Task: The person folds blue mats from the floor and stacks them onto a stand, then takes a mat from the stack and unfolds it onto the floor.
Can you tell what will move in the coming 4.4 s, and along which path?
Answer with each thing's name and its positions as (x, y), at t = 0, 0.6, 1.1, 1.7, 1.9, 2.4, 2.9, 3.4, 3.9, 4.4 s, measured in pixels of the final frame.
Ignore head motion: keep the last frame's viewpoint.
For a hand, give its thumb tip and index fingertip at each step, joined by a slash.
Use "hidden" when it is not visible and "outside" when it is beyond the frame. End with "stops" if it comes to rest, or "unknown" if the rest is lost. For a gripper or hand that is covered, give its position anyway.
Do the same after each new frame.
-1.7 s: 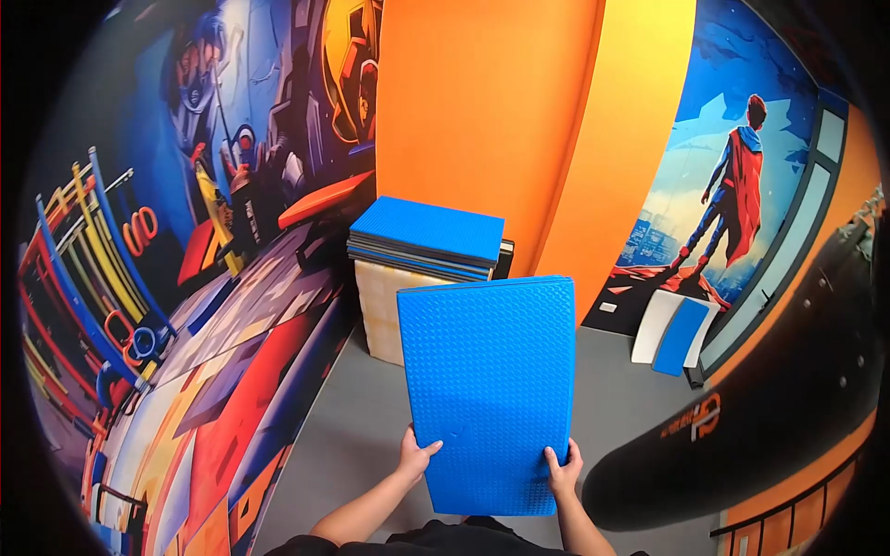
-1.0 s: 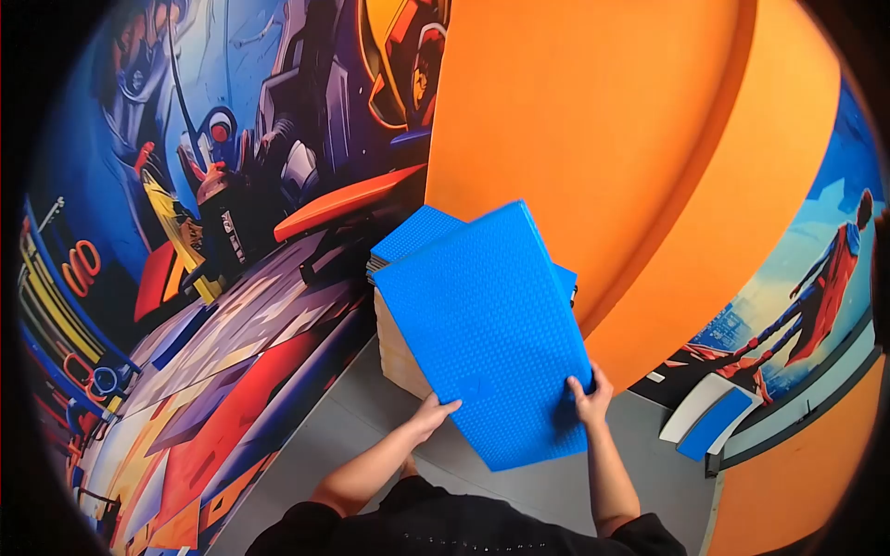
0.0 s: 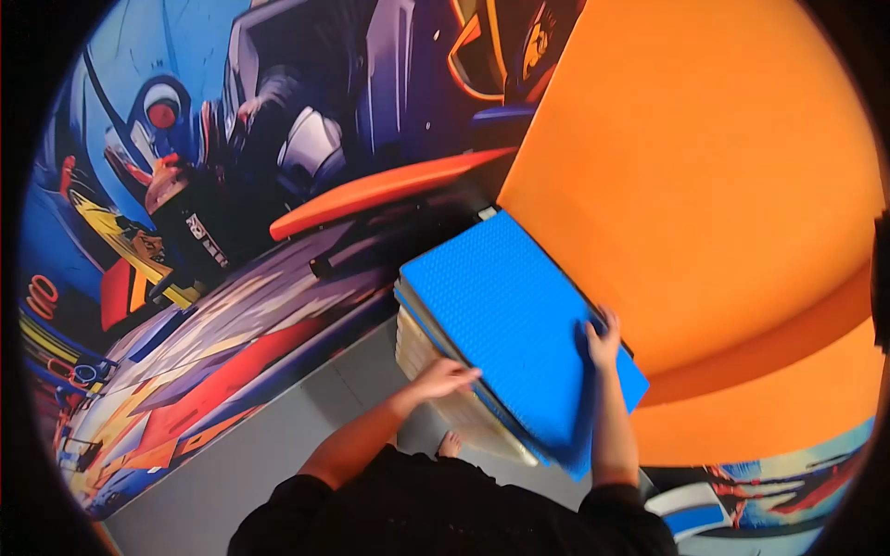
blue folding foam mat: (517, 334) (581, 327) (561, 320) (460, 336) (460, 336) hidden hidden hidden hidden hidden
left hand: (473, 369)/(465, 380) (447, 239)/(450, 263) (411, 239)/(425, 252) (236, 483)/(248, 480) (198, 495)/(202, 484) outside/(210, 554) outside unknown
right hand: (592, 328)/(603, 311) (607, 414)/(595, 405) (601, 413)/(589, 403) (451, 443)/(453, 445) (350, 390)/(354, 390) (195, 455)/(199, 454) (161, 503)/(165, 501) (142, 551)/(145, 551) unknown

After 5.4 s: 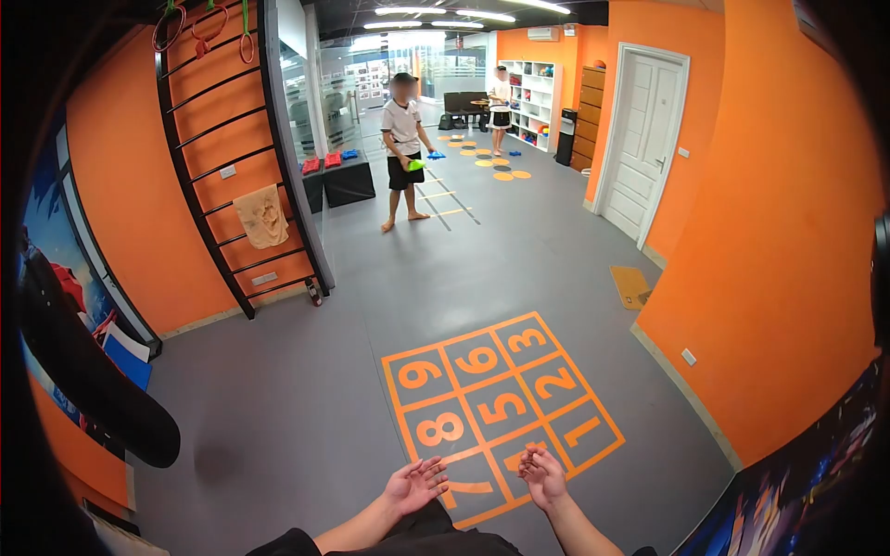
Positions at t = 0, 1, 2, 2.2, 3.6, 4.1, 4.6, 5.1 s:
left hand: (421, 462)/(441, 461) (434, 320)/(448, 319) (363, 246)/(374, 243) (344, 249)/(354, 246) (191, 377)/(192, 370) (156, 412)/(156, 409) (138, 493)/(136, 488) unknown
right hand: (537, 457)/(531, 453) (519, 306)/(513, 305) (442, 217)/(436, 218) (421, 214)/(414, 215) (203, 306)/(202, 312) (147, 354)/(147, 359) (116, 447)/(119, 441) (122, 476)/(125, 473)

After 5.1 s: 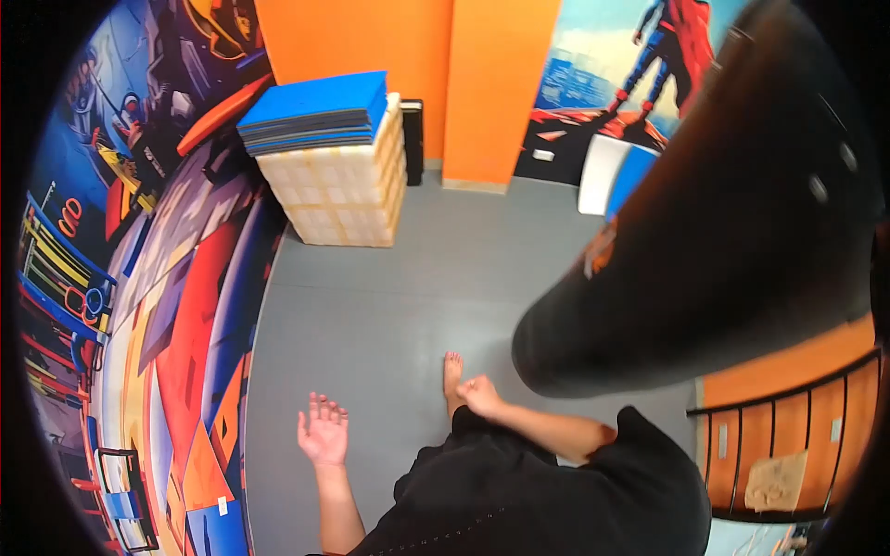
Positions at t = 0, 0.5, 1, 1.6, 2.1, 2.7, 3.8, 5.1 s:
blue folding foam mat: (317, 97) (317, 97) (317, 97) (310, 101) (305, 116) (190, 306) outside hidden
left hand: (301, 411)/(312, 394) (286, 265)/(301, 257) (276, 174)/(289, 171) (316, 121)/(321, 124) (305, 130)/(294, 136) (280, 324)/(260, 344) outside outside
right hand: (464, 381)/(471, 392) (471, 258)/(468, 264) (386, 145)/(388, 151) (357, 74)/(363, 64) (345, 89)/(355, 90) (234, 243)/(222, 246) outside unknown

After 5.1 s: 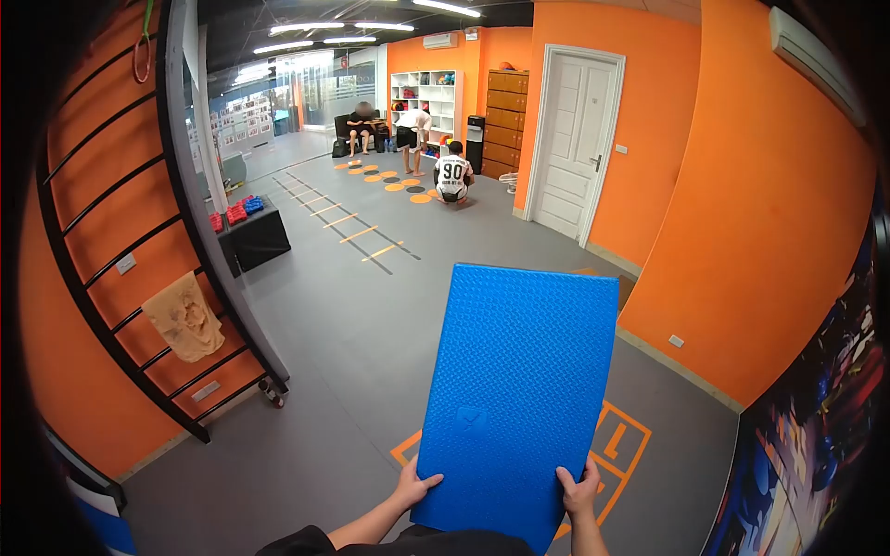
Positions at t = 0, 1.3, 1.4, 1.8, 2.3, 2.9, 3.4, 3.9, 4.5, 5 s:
blue folding foam mat: (519, 403) (616, 350) (631, 360) (675, 401) (685, 453) (721, 471) (713, 473) (686, 491) (660, 500) (667, 497)
left hand: (444, 477)/(434, 453) (589, 325)/(586, 304) (602, 324)/(600, 309) (661, 326)/(668, 322) (713, 368)/(718, 367) (747, 367)/(751, 365) (749, 373)/(753, 373) (720, 399)/(731, 393) (669, 469)/(670, 461) (675, 457)/(672, 457)
right hand: (562, 469)/(572, 452) (660, 361)/(654, 356) (668, 363)/(663, 358) (697, 367)/(699, 369) (714, 421)/(720, 426) (736, 485)/(741, 490) (719, 527)/(721, 533) outside (658, 512)/(648, 530) (658, 511)/(651, 525)

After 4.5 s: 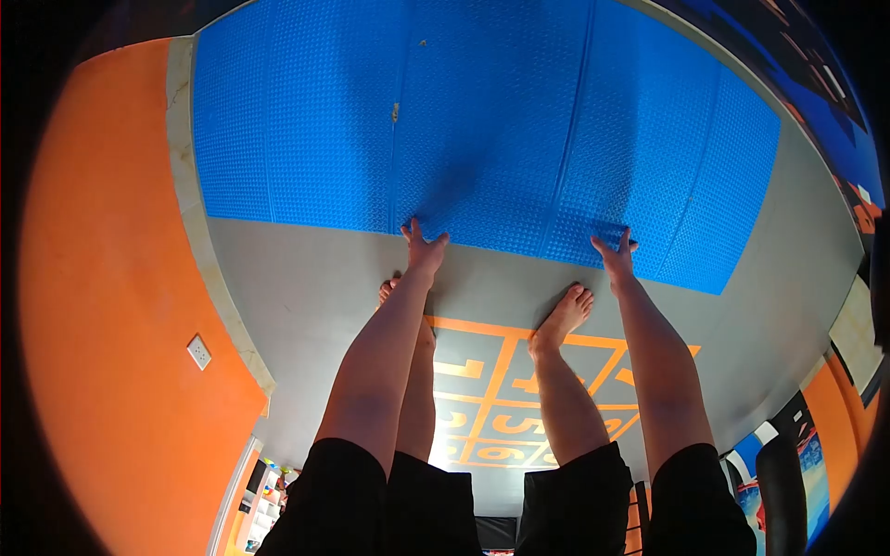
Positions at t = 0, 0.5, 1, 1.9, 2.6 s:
blue folding foam mat: (480, 111) (466, 94) (466, 94) (466, 94) hidden
left hand: (448, 232)/(411, 217) (411, 246)/(404, 229) outside/(287, 552) outside outside
right hand: (590, 237)/(628, 229) (592, 247)/(618, 228) (473, 524)/(472, 493) outside outside

